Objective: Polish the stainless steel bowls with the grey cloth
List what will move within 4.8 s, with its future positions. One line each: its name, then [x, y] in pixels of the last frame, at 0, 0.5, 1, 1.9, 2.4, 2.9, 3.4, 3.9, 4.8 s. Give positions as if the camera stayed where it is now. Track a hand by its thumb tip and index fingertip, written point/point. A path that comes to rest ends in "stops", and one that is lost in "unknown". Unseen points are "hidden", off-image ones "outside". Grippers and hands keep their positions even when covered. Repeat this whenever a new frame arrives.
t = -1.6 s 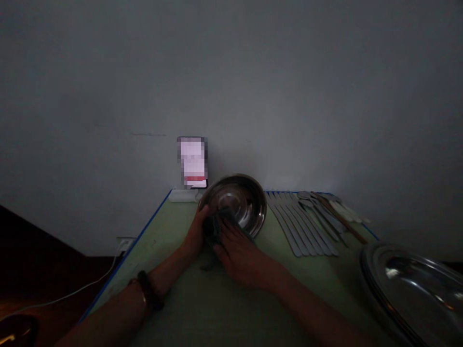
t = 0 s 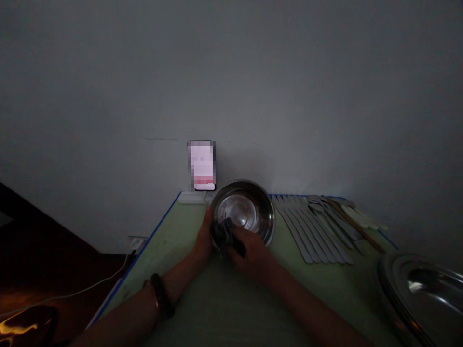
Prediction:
round stainless steel bowl: [242, 217] [242, 216] [239, 215] [240, 216] [248, 225] [251, 226] [252, 228] [239, 209] [246, 194]
grey cloth: [225, 234] [222, 239] [256, 221] [260, 215] [248, 208] [238, 216] [238, 213] [236, 243] [295, 170]
left hand: [211, 205]/[225, 211] [208, 206]/[222, 208] [209, 208]/[217, 200] [212, 210]/[220, 202] [215, 209]/[227, 204] [220, 210]/[230, 206] [222, 210]/[233, 207] [202, 200]/[215, 201] [215, 157]/[216, 176]
right hand: [228, 245]/[223, 237] [225, 257]/[214, 248] [248, 241]/[242, 225] [253, 234]/[249, 216] [235, 223]/[228, 201] [242, 211]/[234, 202] [244, 210]/[233, 202] [237, 256]/[227, 245] [297, 171]/[282, 173]

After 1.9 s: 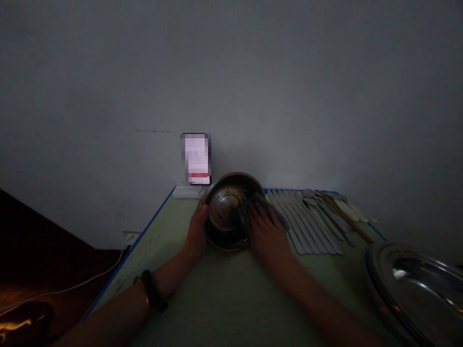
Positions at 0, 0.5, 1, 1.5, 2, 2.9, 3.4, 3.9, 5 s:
round stainless steel bowl: [234, 210] [242, 218] [245, 220] [246, 221] [233, 202] [239, 187] [235, 203] [236, 213] [228, 215]
grey cloth: [255, 209] [242, 202] [232, 210] [232, 207] [230, 236] [289, 163] [273, 191] [258, 197] [254, 195]
left hand: [205, 204]/[214, 196] [209, 203]/[221, 199] [214, 204]/[225, 200] [216, 203]/[227, 201] [195, 194]/[209, 195] [208, 149]/[210, 169] [225, 160]/[217, 183] [240, 177]/[225, 197] [239, 177]/[226, 196]
right hand: [247, 228]/[244, 211] [229, 217]/[223, 195] [236, 204]/[228, 196] [238, 204]/[228, 196] [230, 249]/[220, 238] [291, 164]/[276, 166] [275, 174]/[270, 174] [254, 182]/[249, 184] [256, 185]/[251, 184]

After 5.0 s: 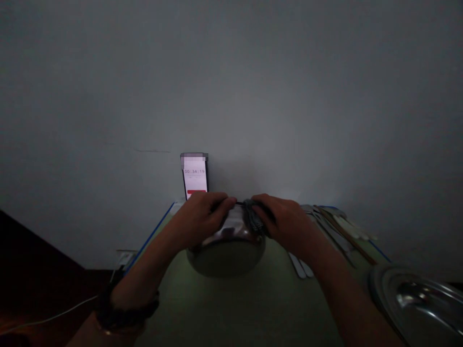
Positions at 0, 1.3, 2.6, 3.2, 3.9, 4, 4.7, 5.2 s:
round stainless steel bowl: [226, 239] [224, 242] [237, 228] [234, 232] [238, 226] [235, 225] [234, 229] [239, 226]
grey cloth: [252, 217] [266, 219] [272, 212] [254, 211] [269, 212] [262, 211] [263, 213] [274, 213]
left hand: [237, 200]/[225, 219] [235, 199]/[224, 218] [227, 202]/[218, 218] [236, 202]/[222, 219] [228, 197]/[221, 213] [230, 197]/[221, 213] [234, 200]/[226, 217] [225, 200]/[219, 214]
right hand: [254, 207]/[249, 206] [259, 210]/[255, 208] [265, 203]/[259, 202] [256, 204]/[250, 203] [264, 201]/[259, 202] [261, 202]/[255, 202] [259, 204]/[253, 203] [271, 202]/[265, 203]

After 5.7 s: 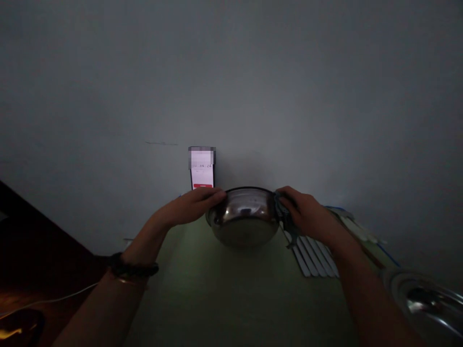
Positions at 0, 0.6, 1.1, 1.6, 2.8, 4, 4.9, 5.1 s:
grey cloth: [283, 210] [271, 209] [269, 207] [273, 208] [268, 207] [274, 211] [263, 206] [269, 208]
left hand: [229, 195]/[224, 209] [230, 191]/[220, 205] [235, 198]/[224, 213] [232, 194]/[226, 207] [229, 193]/[224, 206] [239, 189]/[230, 205] stops
right hand: [277, 199]/[270, 199] [270, 198]/[264, 198] [270, 197]/[262, 196] [272, 196]/[264, 197] [270, 196]/[264, 197] [268, 197]/[262, 200] [266, 196]/[258, 197] [265, 196]/[259, 197]

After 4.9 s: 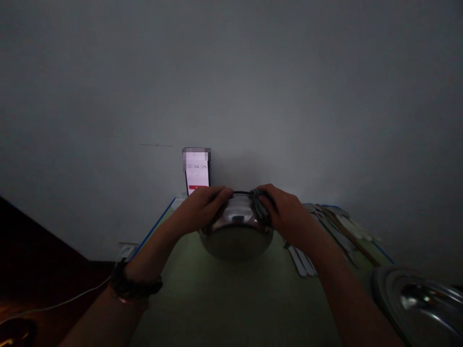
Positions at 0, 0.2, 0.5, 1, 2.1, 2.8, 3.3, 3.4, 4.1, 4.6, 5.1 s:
round stainless steel bowl: [237, 227] [237, 226] [241, 219] [240, 223] [238, 223] [229, 215] [233, 215] [233, 213] [234, 215] [228, 225] [233, 219]
grey cloth: [260, 207] [265, 210] [269, 210] [267, 211] [268, 208] [242, 194] [246, 199] [249, 192] [249, 195] [259, 214] [255, 209]
left hand: [234, 192]/[223, 210] [234, 192]/[223, 210] [233, 196]/[228, 209] [234, 193]/[224, 207] [227, 196]/[216, 213] [224, 180]/[223, 200] [221, 176]/[218, 206] [220, 175]/[219, 206] [223, 179]/[216, 205] [239, 192]/[227, 215] [236, 190]/[230, 212]
right hand: [262, 197]/[254, 198] [262, 197]/[255, 198] [266, 199]/[259, 201] [264, 199]/[259, 201] [268, 194]/[262, 197] [245, 200]/[238, 182] [240, 207]/[239, 179] [250, 202]/[246, 176] [248, 207]/[250, 176] [258, 192]/[253, 192] [264, 194]/[261, 184]

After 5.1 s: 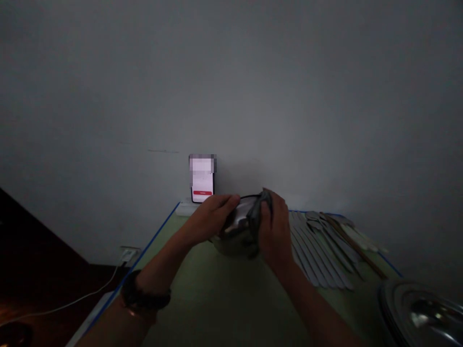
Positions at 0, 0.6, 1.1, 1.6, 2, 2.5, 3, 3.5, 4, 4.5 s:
round stainless steel bowl: [239, 227] [237, 233] [235, 234] [239, 234] [242, 234] [238, 229] [243, 226] [234, 230] [240, 236] [244, 225]
grey cloth: [260, 216] [256, 209] [247, 210] [250, 212] [253, 215] [251, 221] [261, 221] [249, 215] [255, 221] [255, 212]
left hand: [242, 197]/[235, 219] [249, 198]/[247, 215] [248, 196]/[252, 211] [242, 196]/[250, 203] [241, 225]/[249, 221] [245, 199]/[243, 218] [240, 209]/[243, 218] [231, 195]/[237, 206] [244, 205]/[248, 213] [245, 214]/[248, 221]
right hand: [269, 201]/[265, 191] [252, 214]/[254, 193] [247, 218]/[249, 196] [252, 209]/[246, 197] [255, 208]/[252, 195] [253, 212]/[257, 199] [271, 197]/[274, 197] [256, 207]/[252, 194] [259, 211]/[255, 200] [257, 211]/[255, 196]

